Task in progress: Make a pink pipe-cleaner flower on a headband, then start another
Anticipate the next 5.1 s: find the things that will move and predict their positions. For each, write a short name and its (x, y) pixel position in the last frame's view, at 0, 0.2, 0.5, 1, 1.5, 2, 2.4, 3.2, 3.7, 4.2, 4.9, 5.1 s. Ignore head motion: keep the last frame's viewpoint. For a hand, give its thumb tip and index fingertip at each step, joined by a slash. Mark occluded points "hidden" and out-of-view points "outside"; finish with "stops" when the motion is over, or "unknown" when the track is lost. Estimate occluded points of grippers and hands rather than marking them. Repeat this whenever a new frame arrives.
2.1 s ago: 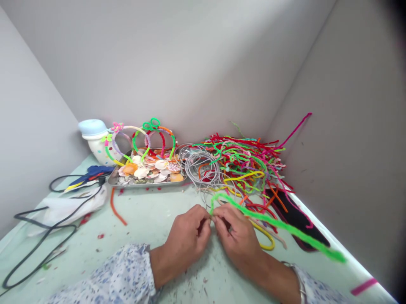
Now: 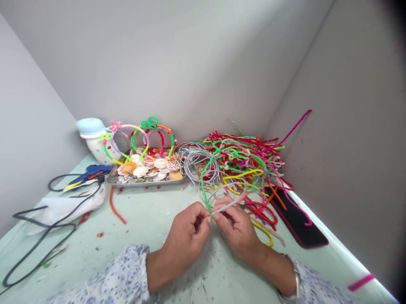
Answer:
green pipe cleaner: (204, 176) (216, 182) (216, 192) (219, 187) (219, 189) (218, 189) (218, 189) (209, 192) stops
left hand: (209, 218)/(209, 226) (208, 219)/(209, 226) (207, 221)/(209, 225) (208, 219)/(213, 220) (215, 215)/(216, 221) (216, 218)/(214, 223) (214, 218)/(214, 217) (216, 226)/(216, 225) (215, 223)/(214, 226) (213, 217)/(216, 218) (218, 220)/(214, 222) (217, 220)/(213, 222)
right hand: (216, 214)/(212, 215) (217, 214)/(213, 218) (216, 213)/(214, 220) (216, 212)/(216, 222) (218, 210)/(219, 217) stops

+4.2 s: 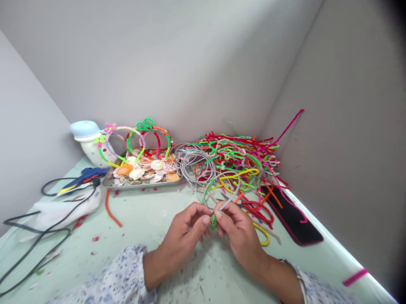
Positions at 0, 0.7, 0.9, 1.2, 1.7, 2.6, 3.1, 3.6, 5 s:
green pipe cleaner: (206, 191) (206, 190) (206, 190) (214, 188) (225, 203) (239, 238) (243, 249) (260, 222) (245, 193)
thin grey headband: (228, 201) (233, 197) (230, 200) (228, 194) (233, 199) (230, 190) (235, 199) (236, 207) (235, 209)
left hand: (209, 217)/(212, 218) (214, 220)/(210, 222) (213, 220)/(209, 222) (208, 213)/(206, 215) (206, 213)/(205, 215) (206, 209)/(203, 212) (211, 214)/(208, 218) (210, 219)/(206, 221) (206, 211)/(201, 222)
right hand: (216, 210)/(215, 217) (214, 215)/(213, 220) (214, 214)/(213, 218) (211, 215)/(207, 220) (213, 215)/(215, 229) (217, 211)/(211, 213) (210, 213)/(211, 214) (214, 215)/(212, 221) (209, 219)/(208, 223)

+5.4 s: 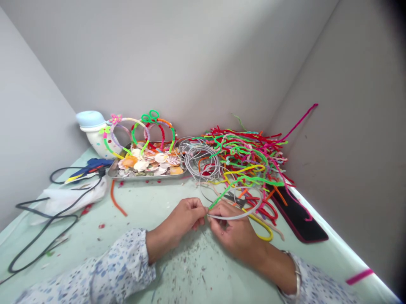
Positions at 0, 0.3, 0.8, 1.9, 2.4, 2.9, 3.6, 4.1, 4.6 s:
green pipe cleaner: (241, 179) (240, 176) (240, 181) (229, 174) (231, 177) (237, 183) (234, 181) stops
thin grey headband: (244, 215) (243, 207) (241, 202) (235, 198) (236, 200) (237, 198) stops
left hand: (206, 213)/(202, 217) (208, 206)/(204, 214) (205, 200)/(206, 205) (207, 208)/(211, 213) (207, 207)/(211, 211) (205, 206)/(208, 211) (209, 203)/(208, 213) (209, 205)/(206, 216) (210, 206)/(206, 217)
right hand: (213, 218)/(210, 222) (213, 213)/(211, 217) (217, 205)/(215, 210) (216, 205)/(214, 210) (217, 206)/(214, 211) (221, 203)/(219, 207) stops

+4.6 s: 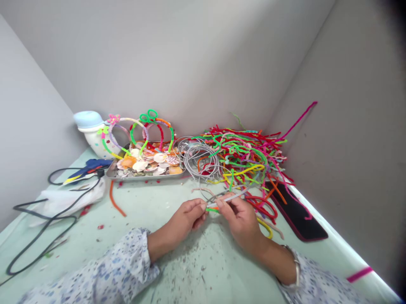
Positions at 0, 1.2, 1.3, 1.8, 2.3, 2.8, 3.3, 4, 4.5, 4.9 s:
green pipe cleaner: (232, 182) (230, 182) (230, 182) (229, 183) (227, 183) (245, 248) (236, 173) (236, 192) (237, 186) (244, 189)
thin grey headband: (236, 195) (236, 195) (235, 195) (236, 196) (234, 197) (224, 191) (223, 182) (231, 194) (232, 201) (235, 202)
left hand: (209, 205)/(206, 217) (203, 207)/(205, 211) (203, 207)/(205, 210) (204, 207)/(205, 211) (204, 204)/(204, 210) (201, 204)/(200, 209) (202, 200)/(196, 204) (209, 204)/(206, 210) (203, 206)/(203, 212) (204, 207)/(202, 213)
right hand: (219, 202)/(217, 208) (221, 200)/(218, 205) (220, 200)/(218, 205) (220, 200)/(218, 206) (218, 202)/(215, 205) (223, 209)/(213, 201) (242, 180)/(241, 170) (215, 198)/(214, 202) (214, 206)/(210, 207) (214, 207)/(211, 208)

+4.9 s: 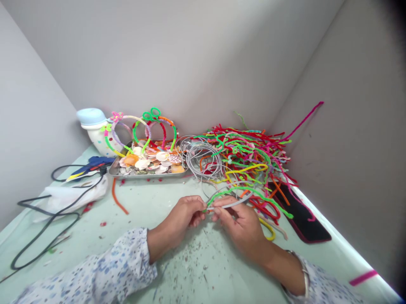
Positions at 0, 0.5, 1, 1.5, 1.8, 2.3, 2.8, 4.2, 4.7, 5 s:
green pipe cleaner: (247, 189) (241, 184) (239, 183) (236, 185) (233, 187) (240, 207) (232, 210) (238, 190) (243, 188) (248, 187)
thin grey headband: (238, 202) (238, 196) (237, 197) (231, 200) (229, 199) (218, 191) (212, 194) (238, 202) (236, 200) (236, 199)
left hand: (207, 207)/(205, 212) (209, 206)/(208, 207) (208, 206)/(207, 210) (202, 199)/(203, 203) (204, 203)/(209, 205) (206, 220)/(220, 212) (200, 225)/(215, 209) (210, 207)/(209, 212) stops
right hand: (217, 207)/(214, 208) (225, 197)/(222, 198) (222, 201)/(220, 201) (215, 211)/(216, 213) (215, 215)/(213, 217) (214, 221)/(211, 228) (213, 223)/(209, 228) (215, 205)/(210, 204) (215, 205)/(210, 202) (215, 203)/(211, 208)

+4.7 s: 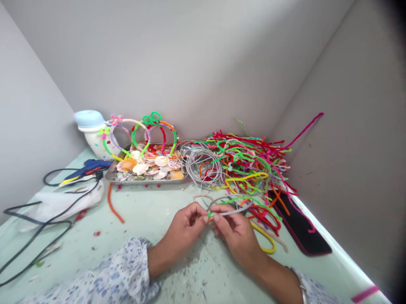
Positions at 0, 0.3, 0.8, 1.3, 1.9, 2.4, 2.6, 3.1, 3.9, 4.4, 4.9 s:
green pipe cleaner: (244, 199) (250, 198) (248, 199) (246, 199) (240, 201) (237, 211) (230, 202) (214, 250) (240, 262) (245, 266) (248, 252)
thin grey headband: (237, 211) (237, 211) (236, 212) (235, 212) (234, 208) (222, 187) (220, 184) (227, 188) (237, 209) stops
left hand: (210, 216)/(207, 223) (209, 216)/(207, 224) (209, 218)/(209, 223) (207, 221)/(209, 225) (205, 213)/(204, 217) (199, 204)/(198, 207) (199, 203)/(198, 205) (202, 206)/(200, 208) (211, 215)/(209, 224) (212, 213)/(207, 227) (212, 215)/(209, 228)
right hand: (215, 216)/(210, 212) (215, 215)/(211, 219) (215, 215)/(216, 232) (215, 215)/(217, 234) (215, 216)/(212, 231) (211, 236)/(207, 214) (209, 250)/(202, 238) (216, 245)/(201, 233) (220, 213)/(217, 216) stops

